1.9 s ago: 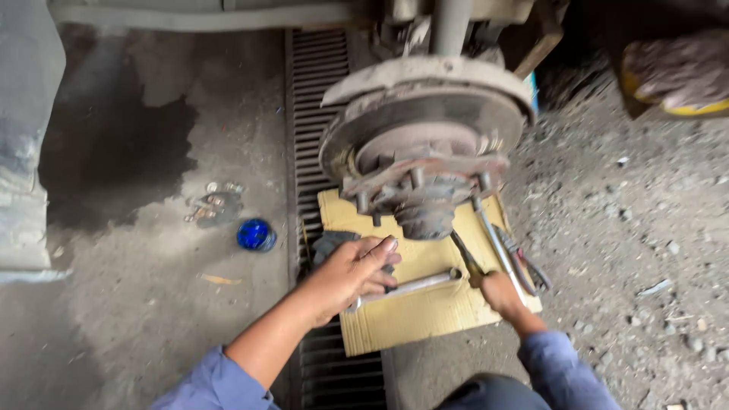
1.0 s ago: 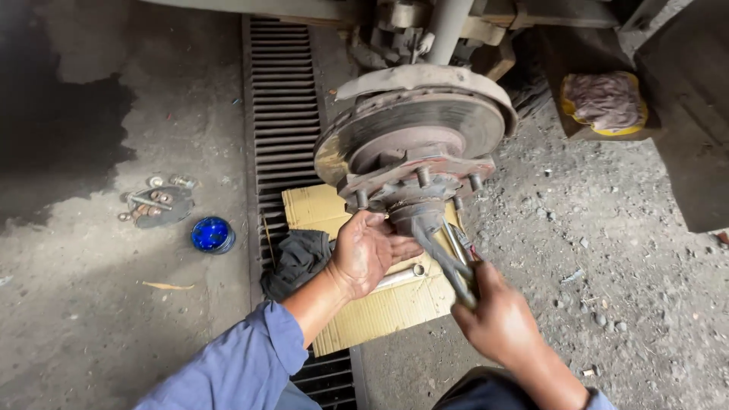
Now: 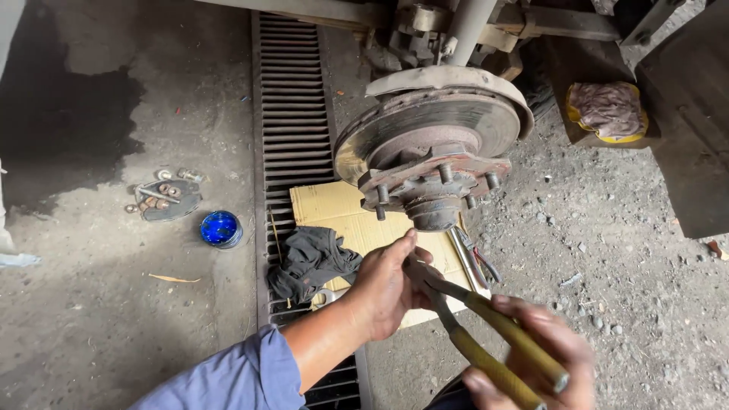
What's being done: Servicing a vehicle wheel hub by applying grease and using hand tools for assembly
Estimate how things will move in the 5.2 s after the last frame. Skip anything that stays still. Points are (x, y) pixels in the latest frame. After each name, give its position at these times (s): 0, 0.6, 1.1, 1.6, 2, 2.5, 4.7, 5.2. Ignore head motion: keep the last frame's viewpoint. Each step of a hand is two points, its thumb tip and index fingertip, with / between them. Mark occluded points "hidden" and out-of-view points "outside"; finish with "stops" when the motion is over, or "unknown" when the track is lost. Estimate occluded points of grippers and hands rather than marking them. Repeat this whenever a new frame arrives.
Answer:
yellow-handled pliers: (476, 328) (472, 291) (452, 266) (455, 267) (459, 266) (462, 276) (500, 269) (522, 245)
left hand: (412, 229)/(429, 257) (402, 207)/(430, 219) (403, 205)/(440, 225) (403, 208)/(430, 221) (402, 206)/(429, 221) (400, 205)/(437, 219) (389, 196)/(388, 195) (390, 196)/(389, 193)
right hand: (459, 373)/(498, 308) (473, 333)/(477, 332) (451, 303)/(458, 302) (458, 306)/(449, 299) (450, 321)/(464, 323) (467, 321)/(457, 316) (495, 297)/(498, 258) (533, 276)/(552, 295)

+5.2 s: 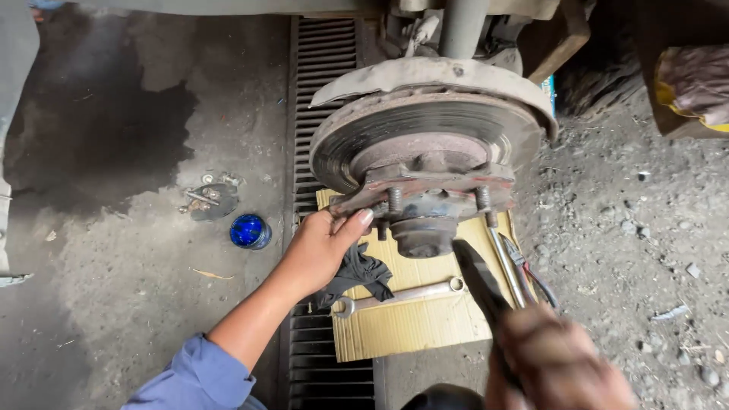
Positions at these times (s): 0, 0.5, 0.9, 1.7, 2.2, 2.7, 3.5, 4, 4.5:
yellow-handled pliers: (497, 307) (535, 343) (499, 339) (443, 303) (433, 367) (457, 322) (451, 338) (451, 347) (496, 336)
left hand: (366, 218)/(377, 211) (373, 227)/(380, 224) (365, 209)/(349, 226) (368, 213)/(356, 217) (377, 235)/(360, 231) (362, 209)/(356, 201) (366, 221)/(362, 204) (353, 207)/(366, 206) (357, 204)/(343, 239)
right hand: (503, 358)/(529, 391) outside outside (427, 376)/(461, 392) outside (444, 364)/(481, 399) outside outside (496, 355)/(495, 312)

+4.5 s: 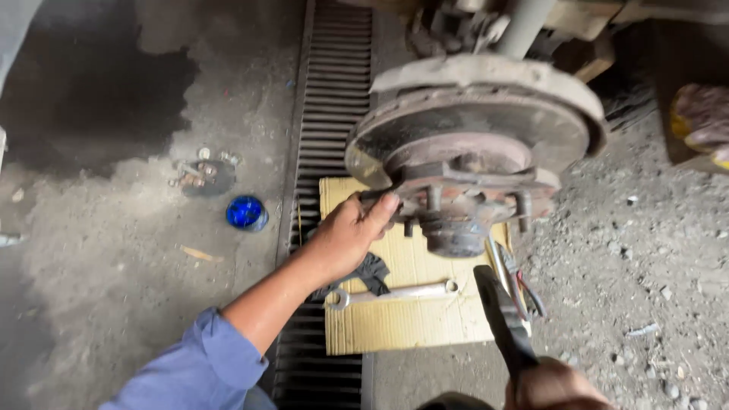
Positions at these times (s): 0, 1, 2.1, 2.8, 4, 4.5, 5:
yellow-handled pliers: (513, 339) (456, 366) (474, 346) (523, 326) (510, 323) (525, 322) outside
left hand: (394, 195)/(371, 230) (416, 206)/(372, 223) (407, 205)/(384, 190) (389, 206)/(385, 181) (402, 194)/(385, 201) (390, 198)/(386, 188) (402, 212)/(383, 187)
right hand: (511, 358)/(512, 316) outside outside (515, 366)/(560, 386) (505, 379)/(511, 333) (528, 390)/outside outside

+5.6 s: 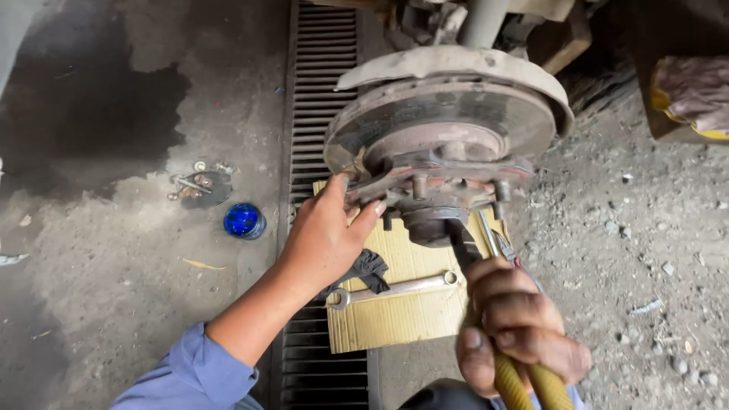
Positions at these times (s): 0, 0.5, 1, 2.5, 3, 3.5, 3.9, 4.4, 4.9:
yellow-handled pliers: (485, 296) (549, 345) (488, 306) (491, 310) (583, 347) (518, 324) (477, 310) (558, 352) (490, 312)
wheel hub with brake disc: (437, 159) (433, 170) (434, 171) (432, 175) (441, 167) (442, 175) (445, 168) (437, 173) (438, 175)
left hand: (379, 213)/(364, 195) (387, 243)/(376, 220) (380, 217)/(363, 210) (380, 223)/(356, 219) (420, 244)/(388, 235) (398, 215)/(389, 178) (390, 220)/(377, 185) (386, 245)/(354, 212) (360, 214)/(354, 190)
right hand: (484, 354)/(487, 327) outside (487, 353)/(517, 358) (500, 368)/(506, 354) (560, 357)/(598, 364) unknown

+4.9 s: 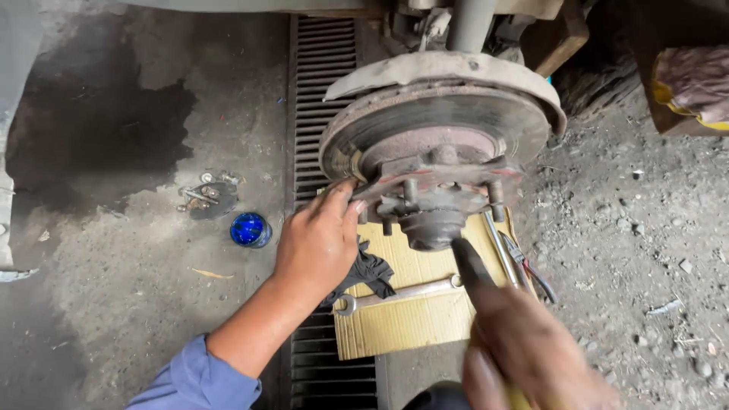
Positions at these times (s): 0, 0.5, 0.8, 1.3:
yellow-handled pliers: (485, 301) (606, 308) (492, 309) (481, 306)
left hand: (356, 207)/(350, 182) (363, 229)/(345, 200) (359, 265)/(336, 200) (391, 202)/(374, 156)
right hand: (477, 364)/(517, 380) (581, 291)/(606, 296) (481, 285)/(489, 297) (519, 210)/(518, 204)

